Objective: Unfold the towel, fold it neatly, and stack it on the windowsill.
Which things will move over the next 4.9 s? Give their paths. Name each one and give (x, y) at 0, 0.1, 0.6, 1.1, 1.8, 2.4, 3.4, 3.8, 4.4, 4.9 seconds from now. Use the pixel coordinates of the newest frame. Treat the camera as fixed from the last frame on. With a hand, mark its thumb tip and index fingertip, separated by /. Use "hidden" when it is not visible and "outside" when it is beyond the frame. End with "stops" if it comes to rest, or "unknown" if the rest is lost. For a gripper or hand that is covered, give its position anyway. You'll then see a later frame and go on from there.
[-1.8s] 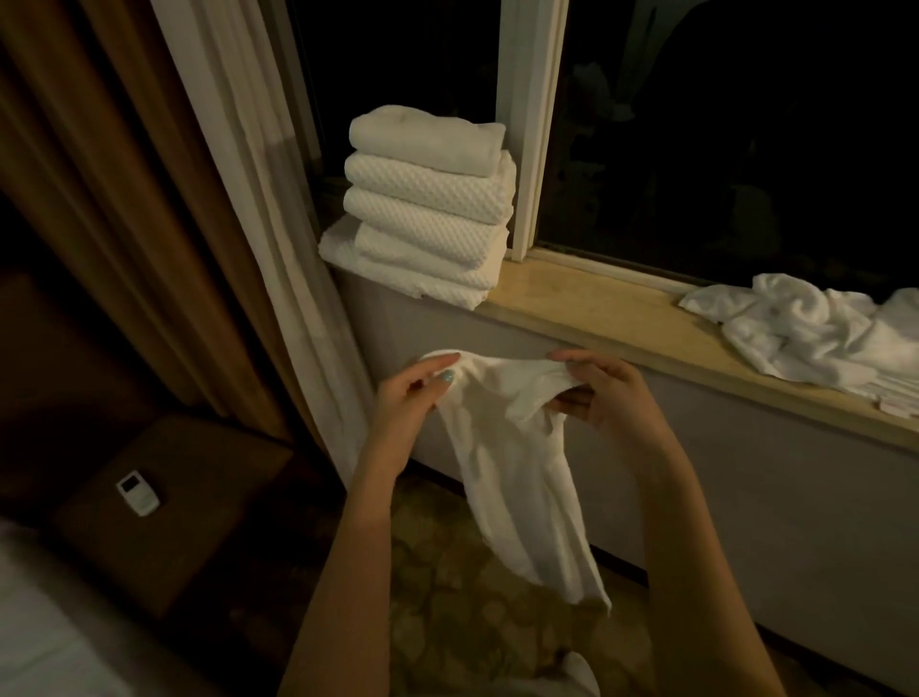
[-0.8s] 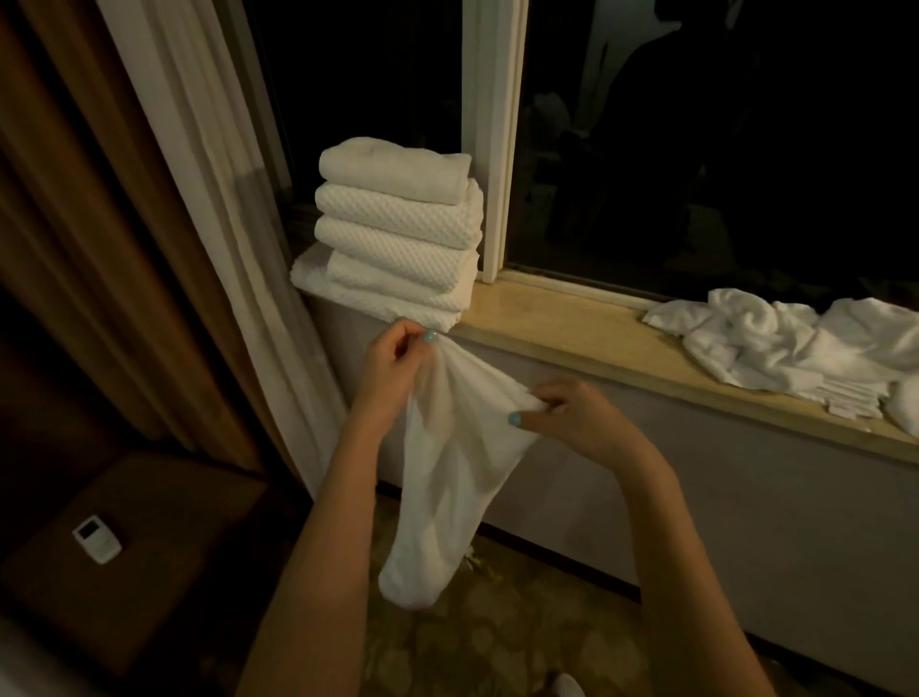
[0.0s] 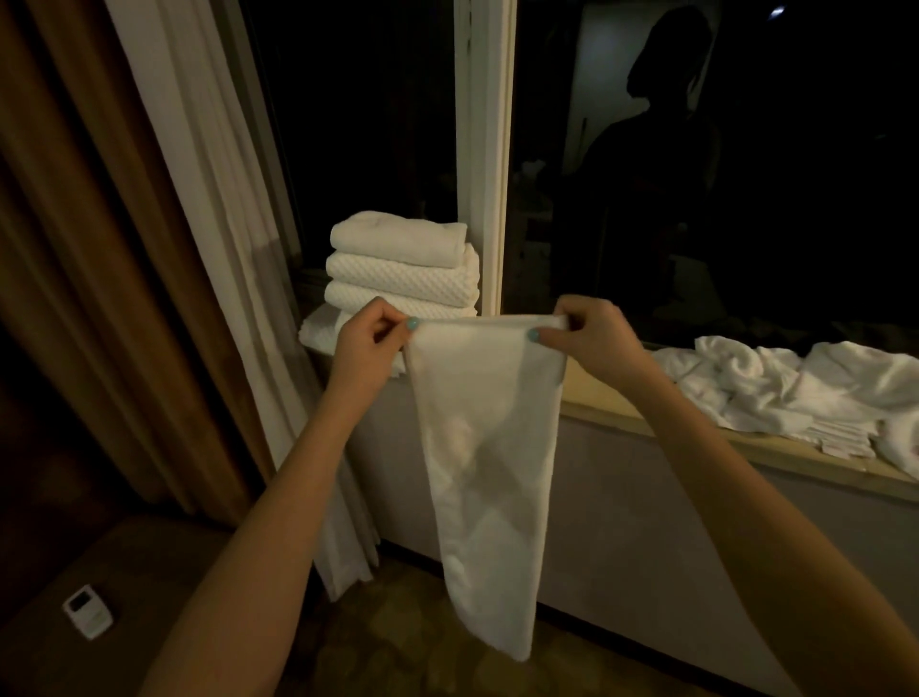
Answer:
small white hand towel: (488, 467) (493, 457) (484, 438) (514, 449) (545, 476) (461, 471) (477, 487) (457, 476) (389, 474) (374, 498)
left hand: (410, 323)/(402, 332) (421, 313)/(416, 316) (468, 282)/(458, 270) (467, 440)/(462, 430) (462, 487)/(456, 493) (434, 396)/(434, 388) (434, 397)/(416, 389) (476, 359)/(451, 361) (397, 347)/(365, 355) (351, 344)/(324, 361)
right hand: (532, 329)/(547, 334) (543, 323)/(551, 307) (467, 306)/(478, 310) (489, 282)/(488, 296) (631, 344)/(623, 348) (521, 481)/(511, 485) (541, 426)/(527, 430) (483, 461)/(466, 454) (417, 487)/(410, 486) (402, 491)/(394, 497)

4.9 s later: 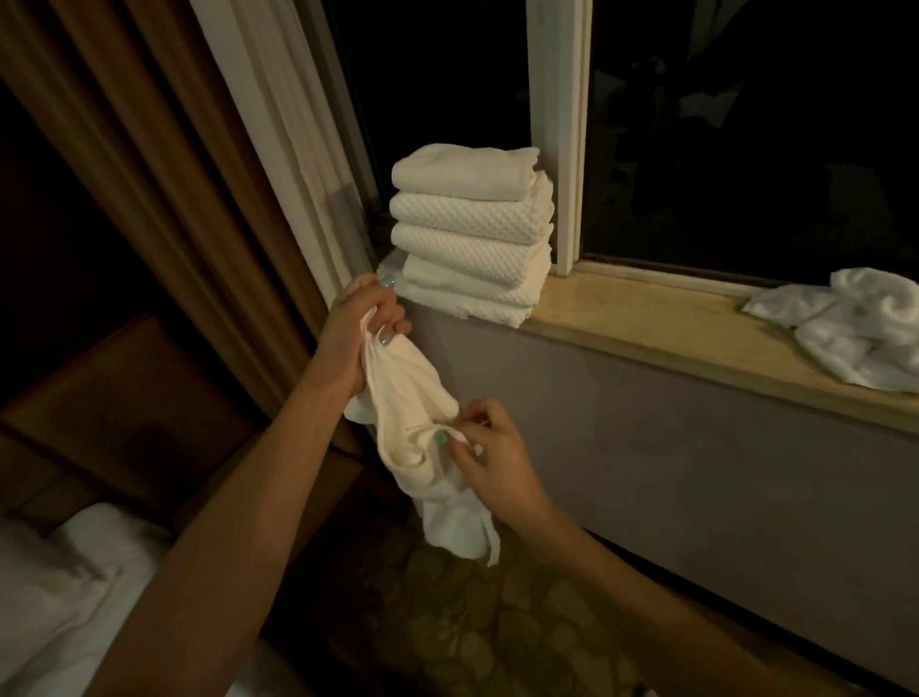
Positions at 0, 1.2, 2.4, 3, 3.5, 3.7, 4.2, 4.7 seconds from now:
small white hand towel: (419, 438) (568, 477) (547, 494) (560, 470) (588, 457) (610, 458) (571, 476) (595, 458)
left hand: (396, 288)/(367, 305) (512, 412)/(519, 417) (530, 397)/(543, 366) (527, 394)/(524, 389) (517, 367)/(518, 370) (555, 370)/(553, 375) (579, 407)/(570, 403) (586, 373)/(603, 379)
right hand: (446, 434)/(443, 438) (530, 405)/(533, 416) (566, 428)/(563, 433) (606, 407)/(597, 407) (671, 424)/(661, 429) (672, 409)/(654, 420) (612, 392)/(593, 389) (615, 388)/(601, 376)

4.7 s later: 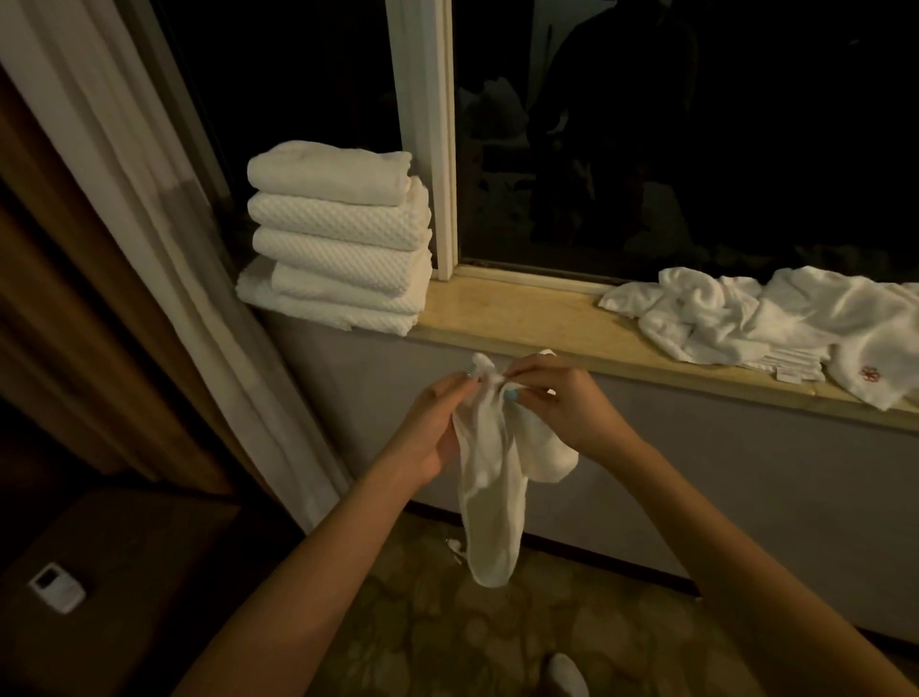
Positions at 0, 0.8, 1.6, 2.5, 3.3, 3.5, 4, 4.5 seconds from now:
small white hand towel: (500, 460) (497, 475) (496, 475) (446, 429) (419, 438) (432, 443) (493, 312) (471, 424)
left hand: (483, 377)/(499, 382) (489, 391)/(503, 382) (491, 402)/(492, 382) (424, 336)/(426, 338) (403, 327)/(395, 347) (397, 345)/(390, 361) (406, 259)/(398, 274) (408, 251)/(374, 260)
right hand: (511, 389)/(496, 379) (507, 384)/(502, 386) (499, 386)/(495, 382) (490, 428)/(473, 408) (462, 426)/(468, 424) (485, 422)/(493, 426) (551, 260)/(550, 269) (543, 236)/(550, 255)

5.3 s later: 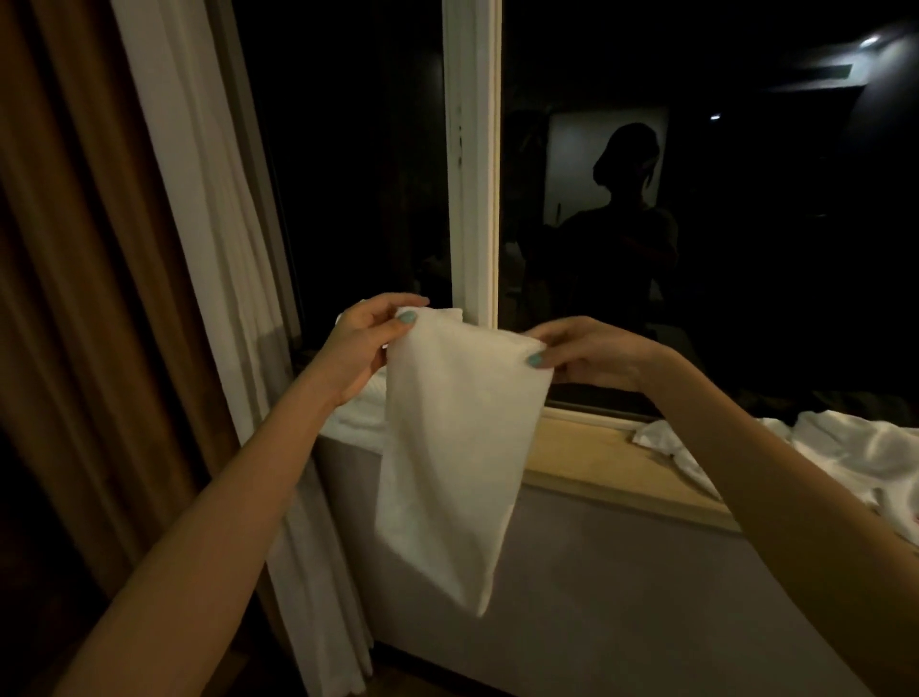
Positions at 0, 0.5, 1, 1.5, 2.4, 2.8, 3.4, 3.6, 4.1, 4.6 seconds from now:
small white hand towel: (452, 446) (388, 376) (397, 308) (390, 176) (395, 313) (397, 320) (398, 324) (404, 329) (403, 292) (415, 315)
left hand: (413, 318)/(428, 301) (350, 256)/(359, 246) (334, 168)/(338, 160) (333, 62)/(329, 52) (359, 268)/(368, 281) (367, 275)/(371, 278) (371, 282)/(373, 287) (381, 287)/(375, 298) (383, 241)/(382, 249) (382, 287)/(382, 277)
right hand: (527, 367)/(510, 356) (443, 334)/(448, 294) (431, 191)/(430, 185) (423, 87)/(422, 72) (428, 293)/(418, 293) (424, 279)/(423, 285) (424, 287)/(426, 288) (419, 293)/(422, 299) (423, 249)/(419, 254) (423, 280)/(430, 292)

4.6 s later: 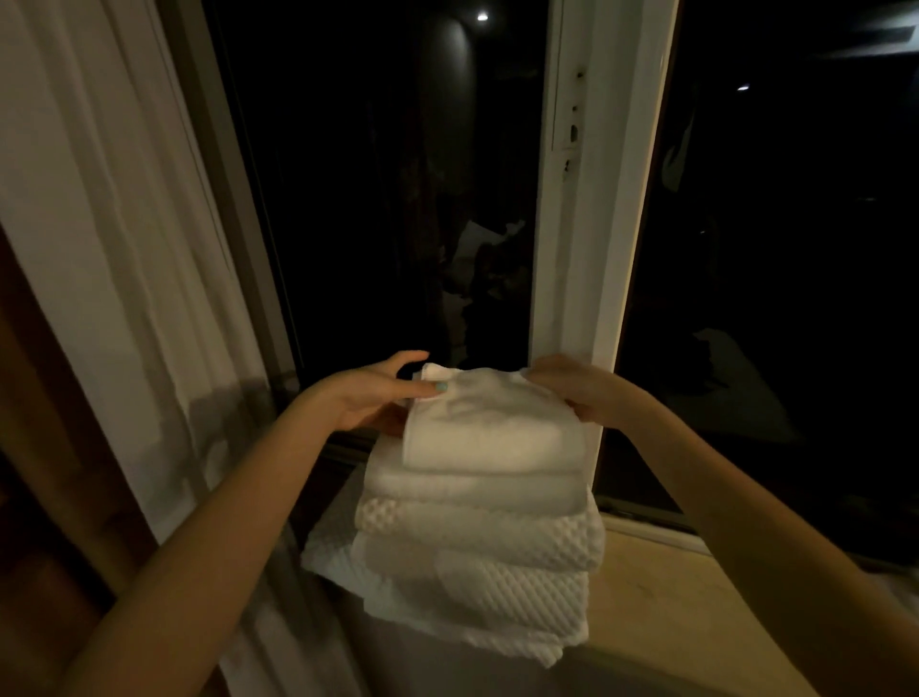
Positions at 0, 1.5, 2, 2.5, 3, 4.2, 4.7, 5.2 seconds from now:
small white hand towel: (491, 425) (482, 411) (482, 411) (482, 411) (482, 411) (496, 409) (465, 378) (368, 334)
stack of folded white towels: (477, 539) (468, 527) (469, 525) (482, 527) (482, 518) (480, 504) (454, 478) (377, 435)
left hand: (442, 390)/(434, 359) (385, 500)/(377, 500) (404, 540)/(389, 534) (402, 559)/(384, 545) (403, 554)/(390, 540) (465, 564)/(472, 561) (445, 548)/(415, 513) (365, 489)/(357, 467)
right hand: (510, 376)/(514, 385) (538, 584)/(587, 523) (520, 590)/(566, 532) (557, 581)/(579, 539) (604, 535)/(638, 487) (535, 428)/(540, 415) (510, 396)/(519, 382) (407, 354)/(432, 334)

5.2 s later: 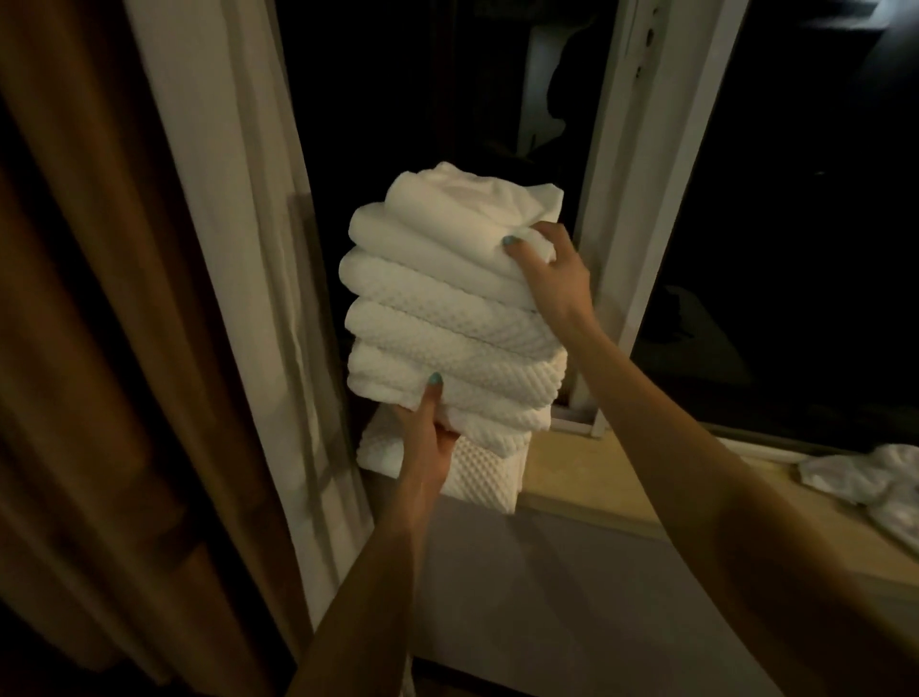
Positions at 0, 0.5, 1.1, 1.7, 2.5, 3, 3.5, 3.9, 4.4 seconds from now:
small white hand towel: (471, 216) (430, 278) (435, 287) (448, 280) (448, 280) (452, 279) (457, 284) (466, 296) (456, 288)
stack of folded white towels: (452, 328) (434, 374) (443, 377) (445, 379) (450, 380) (450, 381) (451, 389) stops
left hand: (441, 377)/(420, 365) (432, 407)/(437, 407) (433, 408)/(382, 417) (376, 306)/(365, 311) (389, 330)/(377, 314) (373, 257)/(382, 272) (412, 276)/(407, 296) (421, 289)/(417, 303) (416, 275)/(412, 263)
right hand: (509, 236)/(521, 224) (468, 295)/(480, 283) (491, 298)/(497, 287) (507, 346)/(537, 329) (543, 350)/(546, 358) (532, 284)/(524, 312) (500, 275)/(517, 289) (518, 293)/(528, 310) (501, 287)/(527, 282)

